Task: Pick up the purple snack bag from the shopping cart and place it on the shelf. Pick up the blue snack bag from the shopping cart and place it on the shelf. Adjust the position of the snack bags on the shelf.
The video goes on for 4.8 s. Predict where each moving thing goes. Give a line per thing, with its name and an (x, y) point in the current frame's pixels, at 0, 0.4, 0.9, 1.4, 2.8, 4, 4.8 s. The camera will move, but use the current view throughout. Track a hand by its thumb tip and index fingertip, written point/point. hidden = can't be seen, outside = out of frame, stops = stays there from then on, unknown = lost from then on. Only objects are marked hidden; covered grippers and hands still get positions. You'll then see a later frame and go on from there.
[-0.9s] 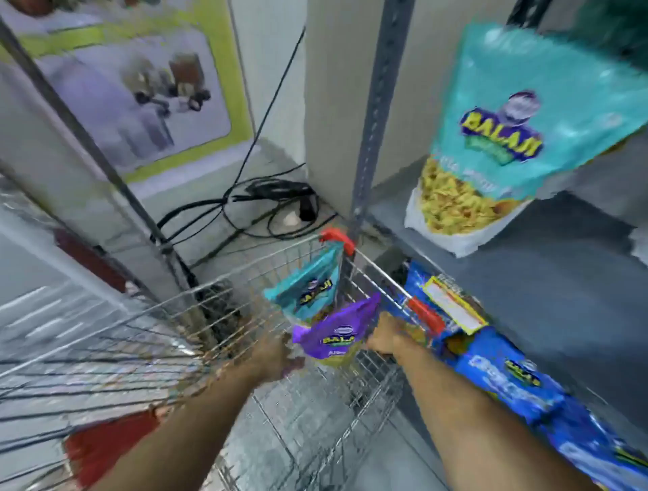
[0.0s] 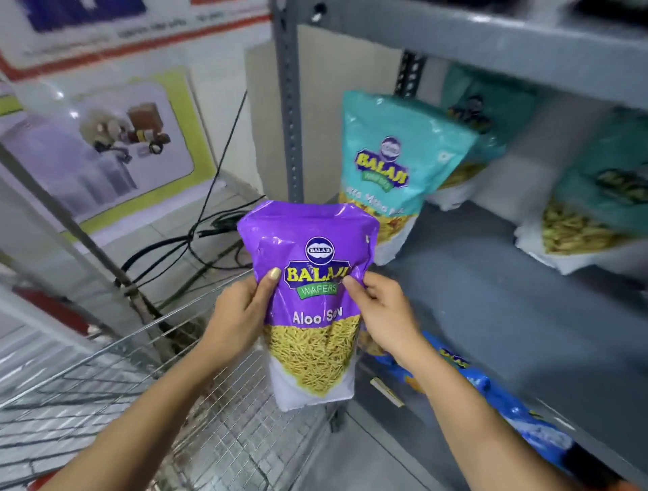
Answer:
purple Balaji Aloo Sev snack bag: (312, 302) (621, 337) outside outside stops
teal Balaji Khatta Mitha snack bag: (266, 313) (266, 313) (266, 313) (266, 313) (254, 323) (551, 242) (545, 252)
left hand: (275, 272)/(275, 302) (640, 301)/(605, 330) outside (520, 318)/(531, 318) (224, 293)/(229, 309) (475, 224)/(472, 217) (386, 259)/(344, 215)
right hand: (344, 276)/(347, 296) outside outside outside (280, 279)/(284, 292) (574, 268)/(590, 251) (486, 309)/(522, 285)

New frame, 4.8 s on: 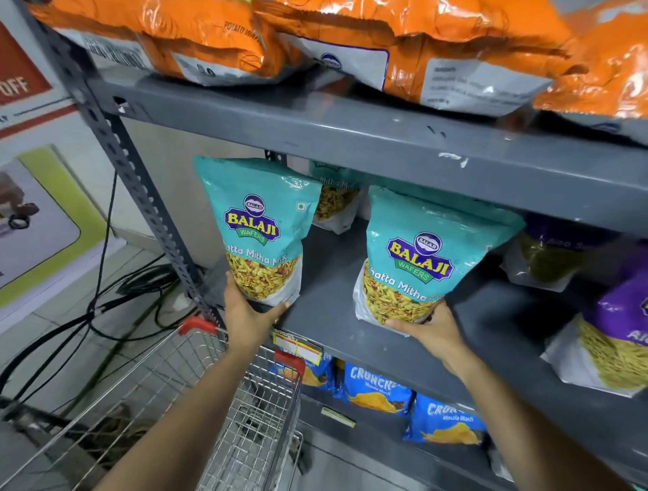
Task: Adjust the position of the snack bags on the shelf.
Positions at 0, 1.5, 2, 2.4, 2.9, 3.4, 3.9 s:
purple Balaji Aloo Sev snack bag: (618, 329) (618, 329) (624, 317) (610, 321) (595, 333) (591, 328) (571, 320)
teal Balaji Khatta Mitha snack bag: (415, 265) (422, 279) stops
teal Balaji Khatta Mitha snack bag: (256, 233) (344, 304) stops
left hand: (290, 302)/(240, 269) (399, 368)/(399, 373) (647, 415)/(575, 325) (626, 401)/(589, 341) (603, 421)/(575, 362) (596, 416)/(571, 358) (575, 406)/(552, 350)
right hand: (386, 326)/(412, 292) (504, 394)/(515, 365) outside outside outside stops

